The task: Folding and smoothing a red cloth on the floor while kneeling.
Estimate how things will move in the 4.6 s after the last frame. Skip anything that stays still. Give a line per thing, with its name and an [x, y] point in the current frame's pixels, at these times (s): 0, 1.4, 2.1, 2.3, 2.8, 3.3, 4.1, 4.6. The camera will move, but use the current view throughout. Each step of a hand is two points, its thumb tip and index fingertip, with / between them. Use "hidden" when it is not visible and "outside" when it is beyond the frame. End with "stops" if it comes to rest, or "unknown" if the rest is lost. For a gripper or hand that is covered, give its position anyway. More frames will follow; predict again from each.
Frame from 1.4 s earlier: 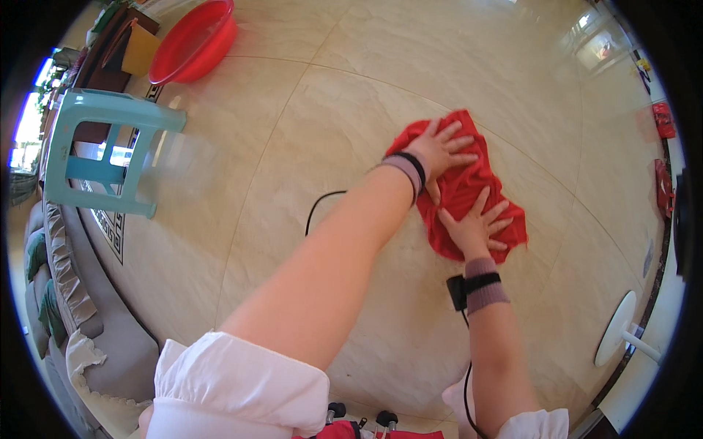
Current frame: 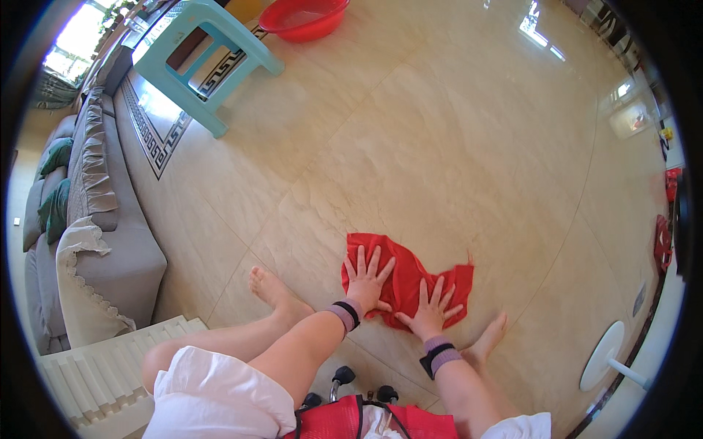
red cloth: [404, 281] [356, 271] [406, 244] [360, 198] [321, 279] [366, 319] [383, 238] [421, 331]
left hand: [387, 309]/[390, 255] [360, 296]/[329, 248] [389, 269]/[398, 216] [349, 221]/[330, 171] [333, 302]/[292, 266] [377, 358]/[346, 319] [388, 281]/[351, 237] [418, 372]/[408, 327]
right hand: [394, 317]/[423, 277] [369, 304]/[373, 257] [396, 274]/[425, 233] [362, 229]/[385, 183] [343, 308]/[331, 262] [380, 346]/[370, 300] [396, 247]/[391, 196] [418, 351]/[437, 308]

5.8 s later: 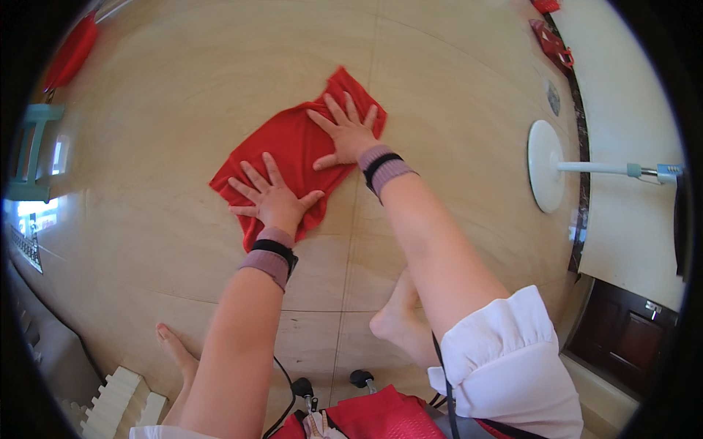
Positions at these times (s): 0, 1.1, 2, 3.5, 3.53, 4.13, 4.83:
red cloth: [300, 154] [291, 168] [365, 215] [358, 214] [358, 214] [351, 208] [347, 205]
left hand: [320, 198]/[266, 155] [319, 203]/[268, 155] [381, 259]/[361, 213] [368, 240]/[353, 198] [368, 238]/[352, 197] [365, 245]/[334, 215] [316, 190]/[313, 188]
right hand: [316, 171]/[311, 113] [318, 192]/[273, 140] [373, 246]/[368, 188] [358, 213]/[359, 180] [358, 213]/[359, 180] [357, 221]/[365, 183] unknown

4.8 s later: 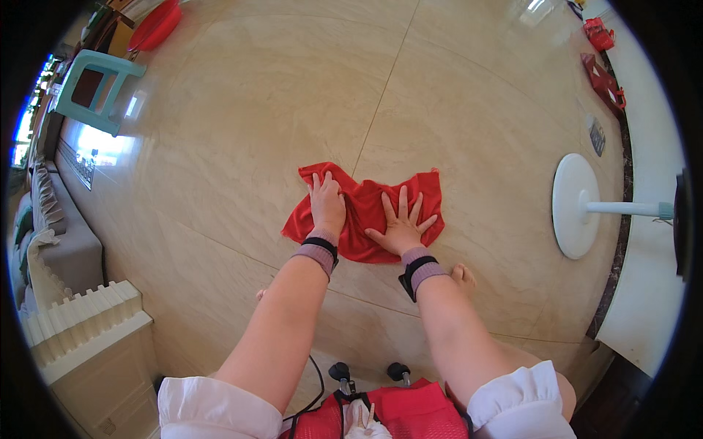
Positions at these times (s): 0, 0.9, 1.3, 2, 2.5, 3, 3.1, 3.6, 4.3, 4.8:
red cloth: [365, 214] [375, 172] [383, 144] [371, 177] [352, 244] [366, 191] [369, 172] [387, 132] [381, 165] [361, 233]
left hand: [340, 194]/[337, 192] [356, 137]/[353, 134] [365, 104]/[364, 106] [348, 153]/[347, 146] [322, 226]/[322, 220] [341, 155]/[341, 150] [344, 135]/[344, 133] [367, 84]/[366, 87] [351, 134]/[351, 129] [328, 214]/[329, 207]

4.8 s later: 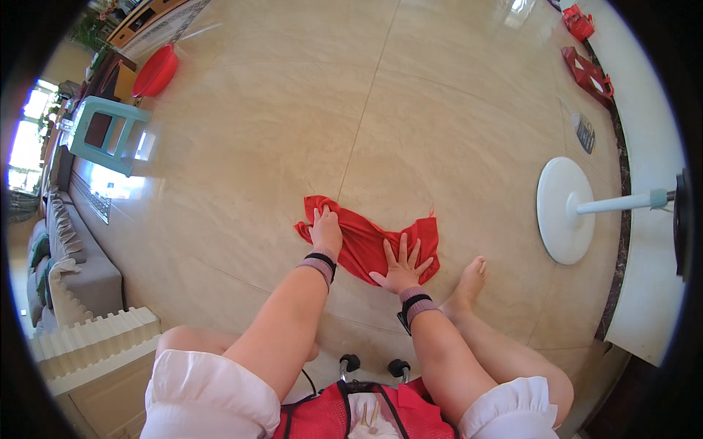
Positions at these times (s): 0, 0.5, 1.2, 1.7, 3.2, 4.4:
red cloth: [366, 241] [351, 228] [380, 151] [393, 124] [373, 168] [387, 124]
left hand: [333, 226]/[333, 219] [316, 198]/[316, 196] [355, 114]/[355, 115] [373, 79]/[370, 83] [346, 127]/[348, 127] [363, 84]/[363, 87]

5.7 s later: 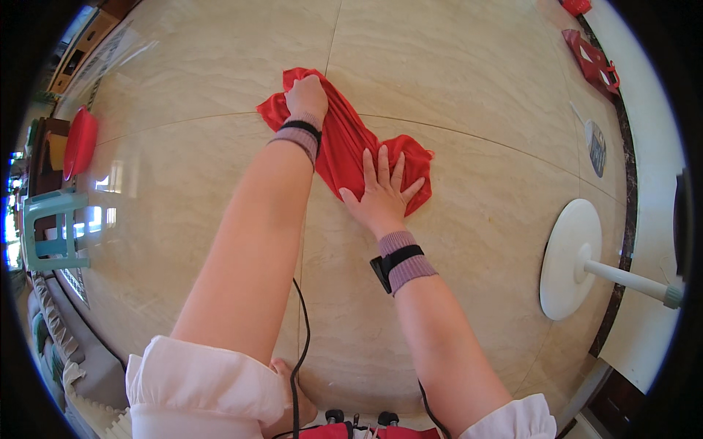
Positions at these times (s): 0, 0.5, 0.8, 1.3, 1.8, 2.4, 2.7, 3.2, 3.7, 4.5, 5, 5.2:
red cloth: [345, 143] [333, 226] [322, 258] [318, 247] [317, 139] [453, 200] [374, 189] [326, 193] [407, 208] [353, 94] [503, 193] [493, 200]
left hand: [314, 85]/[314, 88] [301, 188]/[302, 184] [296, 233]/[295, 222] [334, 231]/[277, 206] [345, 134]/[325, 81] [431, 253]/[476, 210] [379, 231]/[371, 167] [352, 193]/[310, 146] [412, 247]/[411, 183] [385, 107]/[370, 58] [477, 234]/[525, 209] [463, 243]/[511, 216]

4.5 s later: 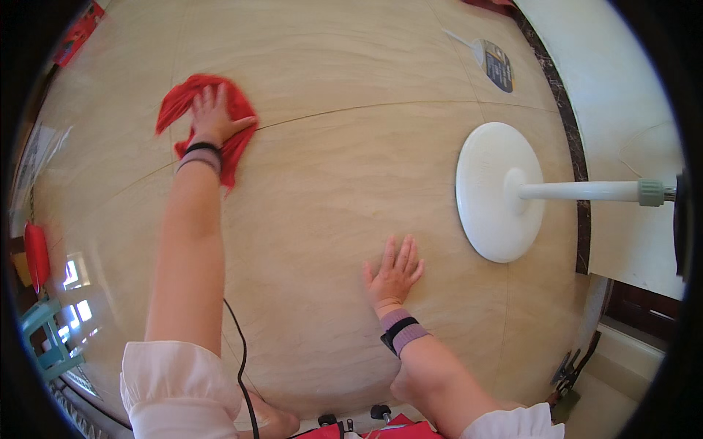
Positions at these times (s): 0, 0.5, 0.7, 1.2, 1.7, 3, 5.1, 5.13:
red cloth: [215, 125] [397, 155] [386, 168] [337, 228] [293, 244] [375, 281] [283, 277] [291, 282]
left hand: [250, 122]/[220, 83] [384, 209]/[430, 162] [371, 224]/[415, 176] [329, 292]/[356, 238] [289, 284]/[246, 265] [364, 324]/[347, 285] [309, 326]/[263, 294] [319, 333]/[274, 301]
right hand: [366, 264]/[392, 237] [360, 265]/[386, 239] [361, 261]/[387, 236] [371, 246]/[396, 224] [285, 233]/[296, 193] [383, 273]/[425, 247] [305, 299]/[289, 257] [312, 307]/[295, 265]

